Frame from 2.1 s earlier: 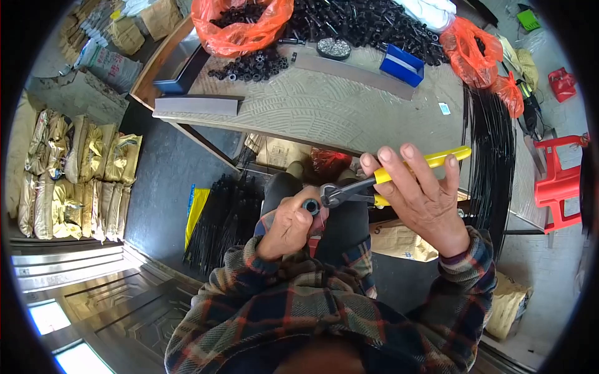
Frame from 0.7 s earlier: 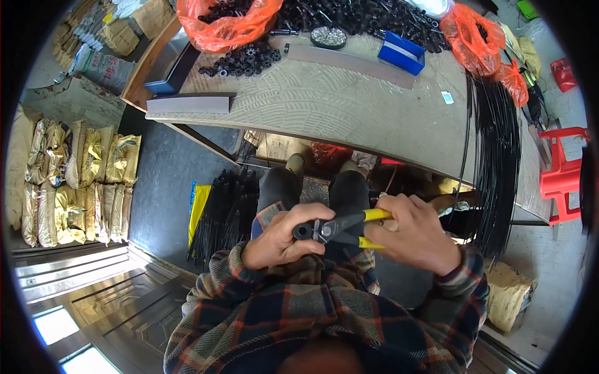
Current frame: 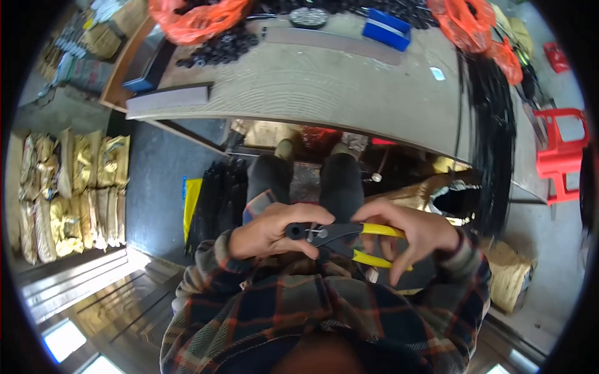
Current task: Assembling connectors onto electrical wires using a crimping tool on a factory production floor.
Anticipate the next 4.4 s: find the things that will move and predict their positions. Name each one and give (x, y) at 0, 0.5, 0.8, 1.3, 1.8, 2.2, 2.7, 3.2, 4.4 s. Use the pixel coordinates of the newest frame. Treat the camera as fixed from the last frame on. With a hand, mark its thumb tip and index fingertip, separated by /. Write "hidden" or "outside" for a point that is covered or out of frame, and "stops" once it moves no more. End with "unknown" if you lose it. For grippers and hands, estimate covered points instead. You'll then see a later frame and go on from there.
yellow-handled pliers: (356, 242) (345, 220) (340, 209) (330, 193) (330, 180) (351, 15) (310, 7) (304, 6) (319, 174)
black rod bundle with round hub: (296, 231) (293, 224) (290, 218) (275, 194) (272, 184) (271, 190) (258, 175) (262, 176) (257, 202)
left hand: (313, 269)/(332, 220) (314, 255)/(326, 210) (318, 239)/(315, 194) (274, 205)/(298, 169) (270, 191)/(289, 164) (266, 201)/(291, 172) (252, 183)/(279, 161) (260, 179)/(281, 164) (248, 213)/(276, 188)
right hand: (380, 277)/(359, 232) (364, 234)/(356, 214) (350, 216)/(347, 198) (346, 194)/(342, 180) (326, 201)/(329, 194) (334, 31)/(338, 30) (314, 21)/(321, 18) (311, 19)/(316, 15) (271, 204)/(271, 194)

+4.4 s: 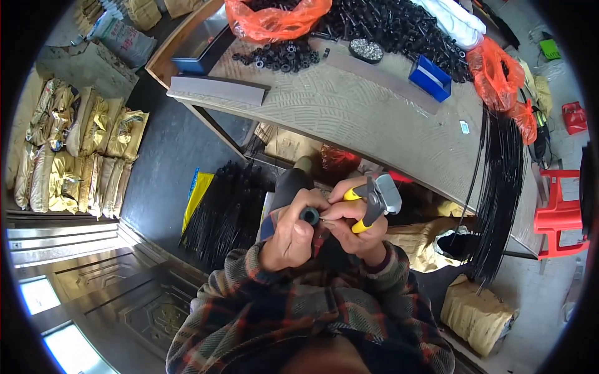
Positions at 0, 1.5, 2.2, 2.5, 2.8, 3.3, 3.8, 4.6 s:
yellow-handled pliers: (369, 203) (371, 208) (359, 198) (353, 223) (347, 226) (360, 220) (361, 217) (370, 235)
black rod bundle with round hub: (309, 216) (309, 216) (298, 215) (280, 209) (300, 215) (300, 215) (298, 215) (306, 215)
left hand: (305, 225)/(324, 207) (304, 230)/(321, 207) (289, 223)/(312, 205) (262, 221)/(302, 205) (289, 228)/(315, 215) (289, 226)/(320, 202) (281, 226)/(319, 200) (295, 223)/(333, 204)
right hand: (319, 221)/(324, 212) (321, 219)/(324, 215) (307, 219)/(311, 212) (372, 227)/(369, 219) (364, 228)/(359, 217) (377, 213)/(376, 198) (376, 215)/(376, 200) (386, 235)/(373, 224)

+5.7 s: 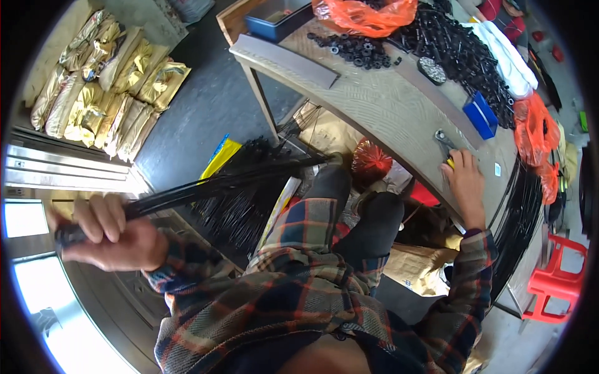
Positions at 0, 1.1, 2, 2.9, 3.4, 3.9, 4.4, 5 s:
bunch of thin black rods: hidden (501, 221) (509, 200) (548, 178) (506, 182) (495, 162) (483, 134) (495, 131)
left hand: (65, 261)/(59, 209) (338, 206)/(341, 197) (329, 201)/(330, 196) (417, 217)/(424, 211) (532, 141)/(529, 144) (519, 142)/(515, 140) (506, 107)/(505, 120) (515, 119)/(513, 124)
right hand: (443, 168)/(451, 156) (499, 214)/(507, 217) (510, 188)/(508, 192) (551, 155)/(547, 165) (492, 195)/(491, 173) (500, 179)/(487, 168) (517, 166)/(507, 160) (487, 163)/(478, 164)

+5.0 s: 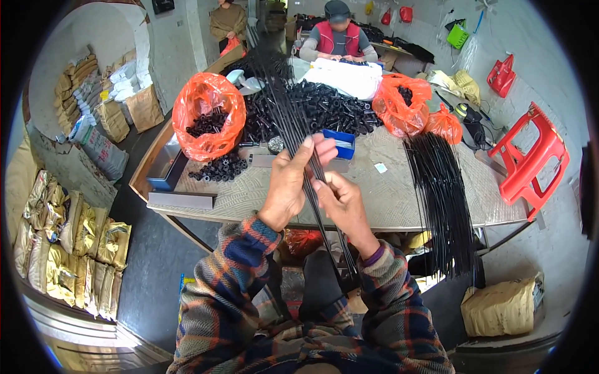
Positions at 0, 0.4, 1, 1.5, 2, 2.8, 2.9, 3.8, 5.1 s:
bunch of thin black rods: (307, 159) (277, 165) (91, 201) (100, 274) (177, 229) (295, 213) (289, 216) (266, 196) (290, 215)
single thin black rod: hidden (351, 261) (328, 305) (245, 237) hidden hidden hidden hidden hidden
single thin black rod: hidden hidden hidden hidden hidden (310, 210) (310, 210) (420, 196) (403, 184)
left hand: (308, 139)/(323, 139) (251, 105)/(269, 106) (67, 159)/(79, 142) (94, 258)/(89, 242) (186, 234)/(192, 209) (301, 212)/(315, 197) (300, 210)/(314, 196) (286, 204)/(287, 182) (287, 200)/(297, 190)
right hand: (319, 183)/(315, 189) (339, 277)/(334, 280) (357, 317)/(356, 322) (248, 249)/(255, 252) (235, 248)/(233, 234) (304, 229)/(304, 226) (303, 230)/(302, 227) (410, 167)/(413, 173) (299, 244)/(283, 245)

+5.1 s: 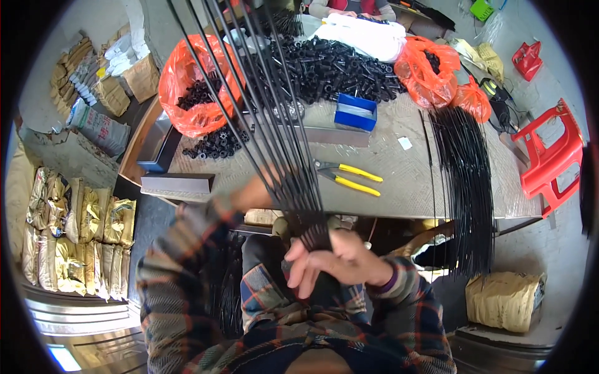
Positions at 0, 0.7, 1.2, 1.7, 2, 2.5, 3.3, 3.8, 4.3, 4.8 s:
bunch of thin black rods: (301, 206) (290, 209) (301, 189) (302, 190) (298, 189) (296, 196) (294, 199) (296, 197) (295, 201) (297, 201)
left hand: (299, 181)/(310, 169) (294, 231)/(305, 185) (298, 215)/(309, 178) (293, 213)/(310, 183) (291, 207)/(310, 180) (301, 212)/(306, 175) (296, 207)/(306, 174) (297, 207)/(306, 176) (292, 203)/(308, 176) (286, 212)/(308, 176)
right hand: (311, 252)/(292, 252) (283, 240)/(275, 242) (330, 231)/(325, 230) (360, 114)/(361, 112) (362, 102)/(362, 101) (325, 129)/(322, 127) (322, 126)/(318, 125) (321, 125)/(320, 117) (328, 126)/(326, 125) (321, 125)/(322, 123)

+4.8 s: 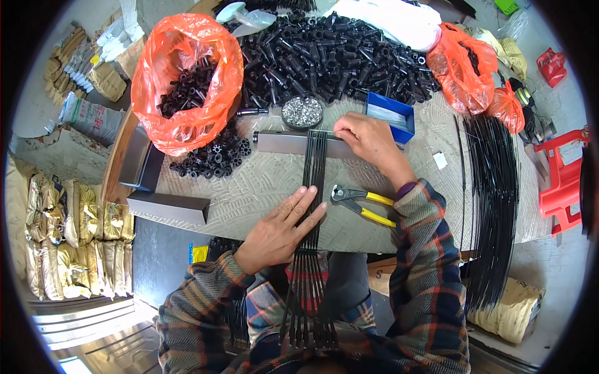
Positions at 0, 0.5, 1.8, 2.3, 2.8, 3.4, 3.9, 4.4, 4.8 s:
bunch of thin black rods: (309, 234) (309, 235) (306, 235) (307, 236) (306, 237) (307, 238) (310, 239) (313, 209) (318, 194)
short silver wire: (326, 134) (334, 135) (325, 139) (321, 136) (317, 137) (313, 139) (315, 136) hidden hidden
left hand: (295, 243)/(324, 205) (295, 243)/(327, 206) (318, 265)/(320, 215) (314, 257)/(320, 214) (311, 257)/(320, 213) (311, 252)/(321, 214) (315, 258)/(324, 213) (306, 239)/(322, 209) (326, 246)/(331, 201)
right hand: (341, 133)/(342, 130) (347, 133)/(350, 131) (348, 138)/(342, 136) (345, 137)/(339, 136) (340, 136)/(335, 136) (335, 136)/(334, 128) (344, 128)/(344, 124) (381, 111)/(385, 113) (341, 105)/(334, 96)

